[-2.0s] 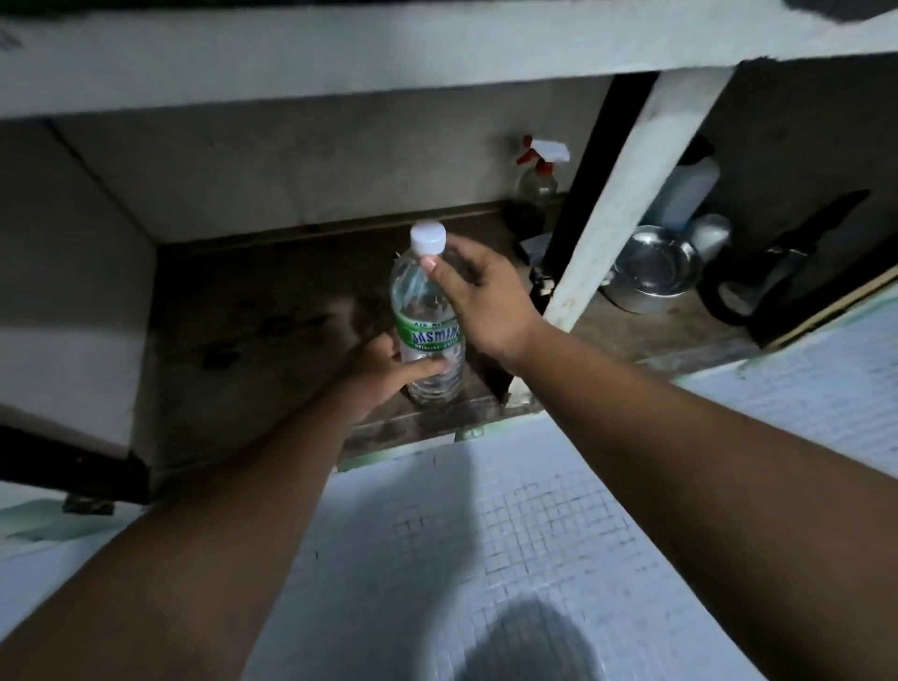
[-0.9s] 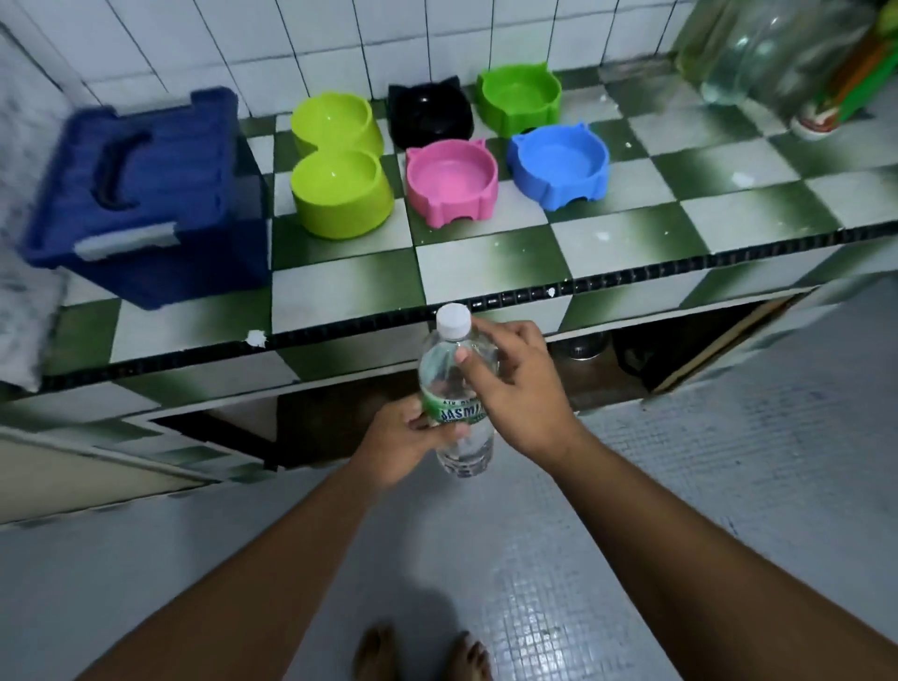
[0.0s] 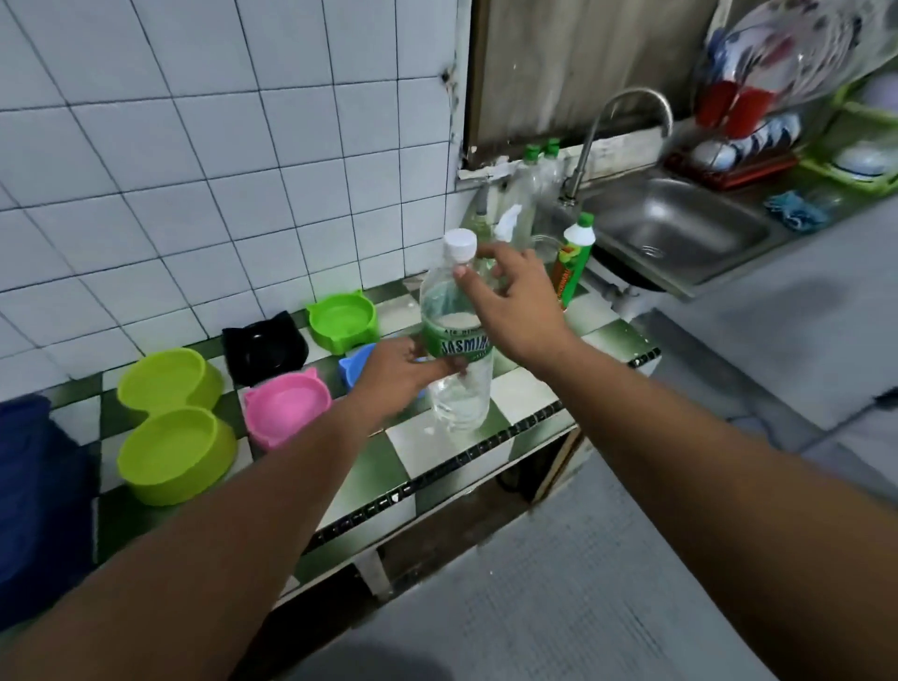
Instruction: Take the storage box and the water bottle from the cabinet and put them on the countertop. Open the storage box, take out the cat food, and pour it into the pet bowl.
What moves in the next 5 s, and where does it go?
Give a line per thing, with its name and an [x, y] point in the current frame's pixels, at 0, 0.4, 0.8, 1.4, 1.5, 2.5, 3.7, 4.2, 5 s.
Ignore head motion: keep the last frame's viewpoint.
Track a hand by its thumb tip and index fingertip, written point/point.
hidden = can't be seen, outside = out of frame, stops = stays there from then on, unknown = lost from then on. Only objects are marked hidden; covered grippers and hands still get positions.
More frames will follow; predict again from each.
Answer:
clear water bottle with green label: [459, 341] [488, 269] [497, 261] [506, 259] [506, 260] [490, 267] hidden hidden hidden
blue storage box lid with black handle: [21, 484] [21, 484] [21, 484] [21, 484] [21, 484] [21, 484] [21, 484] [21, 484] outside
left hand: [466, 362]/[456, 344] [473, 308]/[467, 291] [486, 296]/[478, 285] [497, 298]/[486, 282] [496, 299]/[484, 282] [287, 342]/[269, 326] outside outside outside
right hand: [459, 264]/[469, 248] [489, 221]/[494, 213] [494, 226]/[497, 221] [507, 225]/[514, 216] [507, 225]/[512, 216] [320, 314]/[335, 288] [37, 407]/[50, 398] outside outside

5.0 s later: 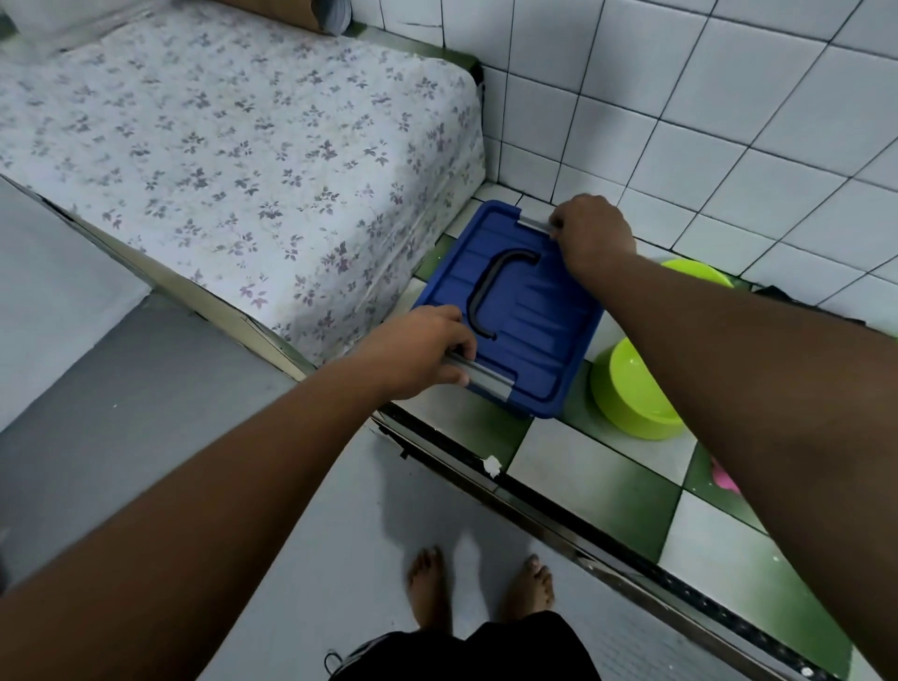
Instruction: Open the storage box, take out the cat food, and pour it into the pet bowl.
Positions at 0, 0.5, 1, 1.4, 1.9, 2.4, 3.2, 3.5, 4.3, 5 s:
blue storage box lid with black handle: [508, 305] [509, 305] [512, 305] [510, 304] [512, 298] [522, 276] [325, 156] [281, 148] [259, 153] [259, 153]
left hand: [468, 378]/[468, 360] [468, 378]/[468, 359] [457, 389]/[460, 361] [438, 279]/[426, 262] [445, 267]/[434, 272] [447, 247]/[436, 266] [255, 140]/[242, 149] [250, 137]/[213, 135] [369, 137]/[357, 119] [461, 331]/[474, 269]
right hand: [577, 233]/[564, 227] [567, 226]/[561, 214] [568, 229]/[568, 227] [610, 244]/[630, 242] [611, 281]/[614, 297] [627, 253]/[634, 270] [412, 123]/[419, 142] [331, 123]/[361, 110] [442, 138]/[458, 161] [486, 357]/[547, 296]

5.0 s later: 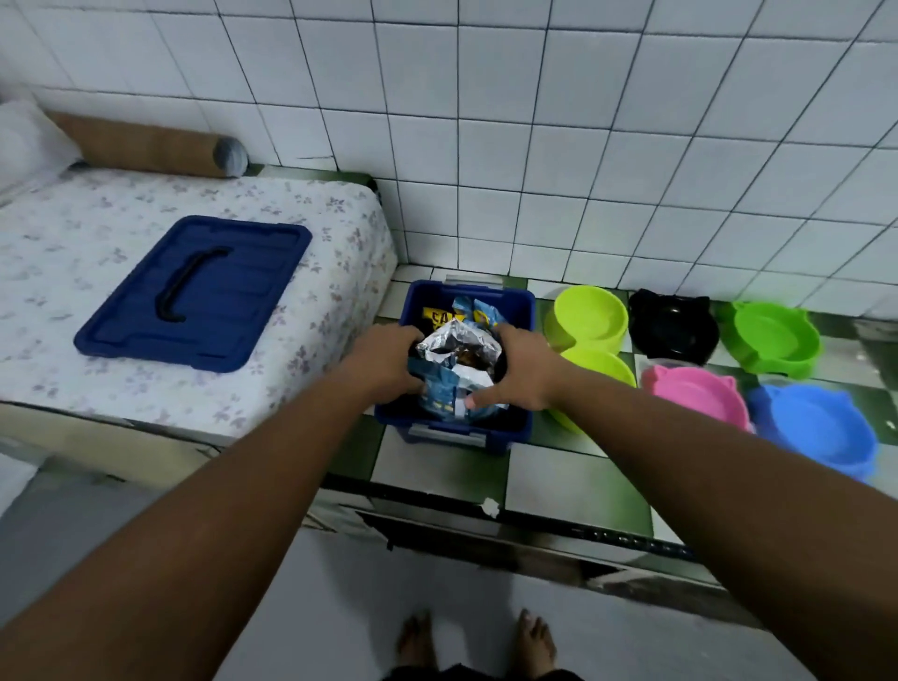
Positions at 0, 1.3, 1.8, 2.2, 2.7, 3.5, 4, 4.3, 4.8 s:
open light blue cat food bag with tape strip: [456, 368] [450, 371] [449, 360] [453, 345] [499, 297] [774, 275] [803, 298] [797, 299] [794, 305]
left hand: [429, 391]/[421, 337] [413, 369]/[413, 358] [398, 351]/[407, 342] [399, 327]/[403, 310] [452, 284]/[460, 243] [749, 330]/[707, 279] [812, 328]/[778, 319] [811, 325]/[786, 330] [804, 316]/[783, 331]
right hand: [460, 404]/[488, 341] [498, 364]/[494, 365] [497, 342]/[491, 341] [507, 311]/[500, 312] [571, 249]/[568, 255] [865, 236]/[862, 234] [859, 255]/[847, 247] [838, 249]/[825, 246] [807, 249]/[802, 247]

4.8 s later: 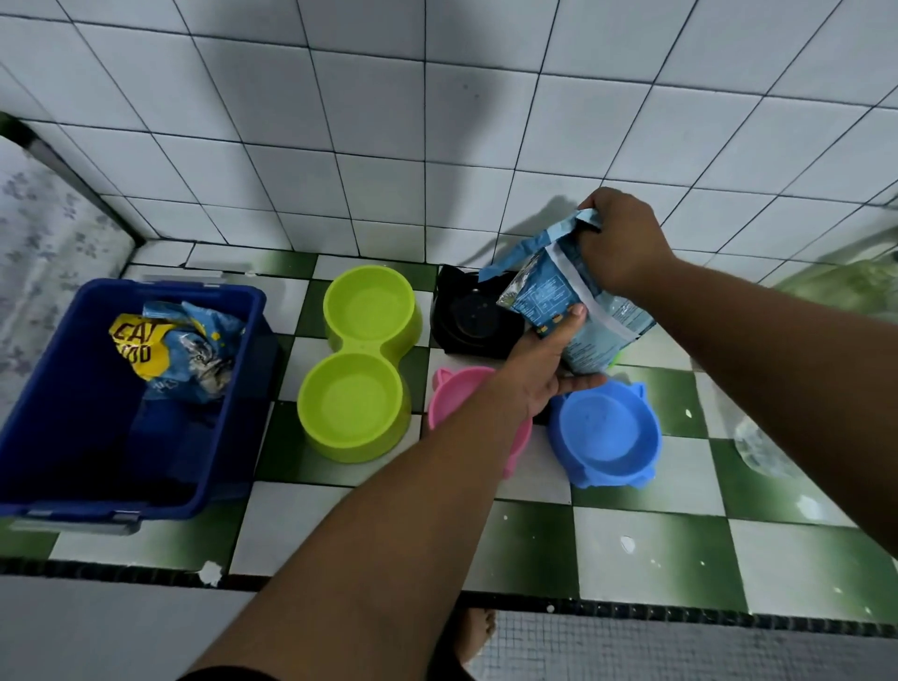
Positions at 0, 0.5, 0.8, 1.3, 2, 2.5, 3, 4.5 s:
open light blue cat food bag with tape strip: [572, 295] [570, 299] [570, 297] [564, 293] [563, 296] [572, 297] [585, 288] [669, 315]
left hand: [584, 308]/[577, 319] [592, 304]/[580, 319] [584, 302]/[579, 320] [574, 300]/[579, 319] [572, 303]/[576, 319] [582, 306]/[586, 321] [595, 301]/[576, 312] [682, 318]/[681, 343]
right hand: [581, 224]/[581, 220] [571, 227]/[576, 222] [567, 223]/[574, 220] [549, 221]/[557, 211] [546, 226]/[557, 219] [574, 225]/[580, 224] [624, 219]/[609, 216] [670, 244]/[669, 237]

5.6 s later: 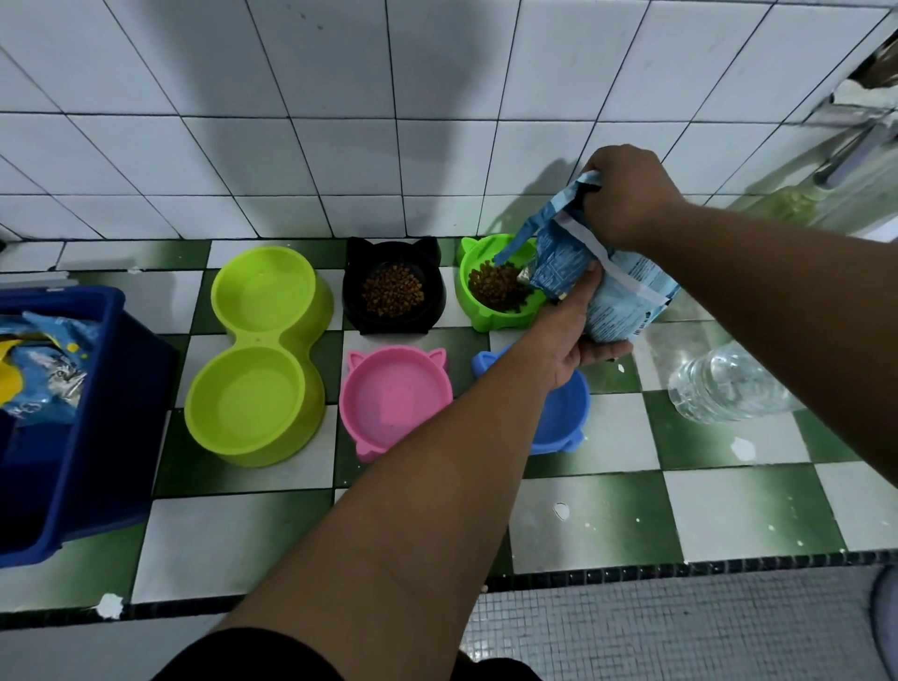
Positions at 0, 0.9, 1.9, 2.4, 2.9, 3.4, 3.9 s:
open light blue cat food bag with tape strip: [596, 267] [627, 265] [501, 385] [491, 392] [485, 392] [482, 394] [475, 396]
left hand: [603, 260]/[608, 294] [644, 270]/[601, 285] [527, 397]/[525, 398] [502, 390]/[524, 406] [494, 383]/[522, 404] [484, 382]/[515, 406] [477, 388]/[510, 408]
right hand: [580, 187]/[590, 182] [670, 179]/[657, 176] [484, 314]/[482, 301] [455, 316]/[453, 303] [454, 322]/[445, 313] [450, 320]/[440, 310] [443, 326]/[431, 318]

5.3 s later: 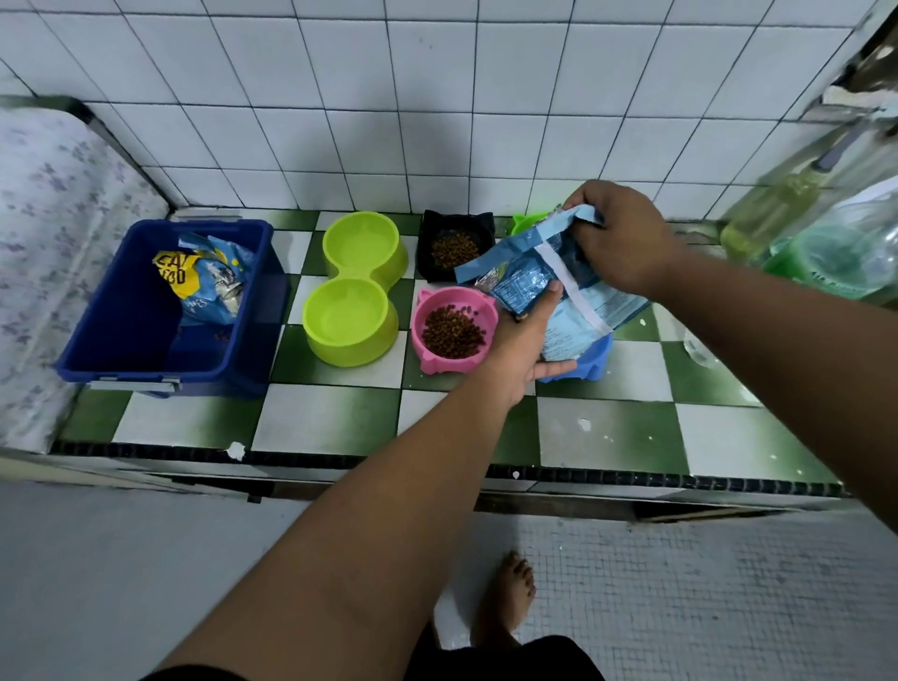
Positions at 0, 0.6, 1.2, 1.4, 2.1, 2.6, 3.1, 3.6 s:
open light blue cat food bag with tape strip: [561, 284] [644, 316] [640, 322] [645, 327] [659, 336] [643, 338] [609, 314] [531, 285]
left hand: [558, 285]/[545, 304] [641, 308]/[660, 340] [635, 308]/[661, 339] [639, 312]/[661, 343] [654, 320]/[662, 360] [649, 339]/[620, 354] [592, 324]/[570, 310] [509, 279]/[484, 267]
right hand: [581, 219]/[566, 218] [628, 251]/[635, 249] [616, 258]/[623, 255] [620, 262]/[625, 256] [647, 265]/[647, 266] [692, 288]/[681, 285] [669, 272]/[673, 274] [589, 237]/[595, 235]

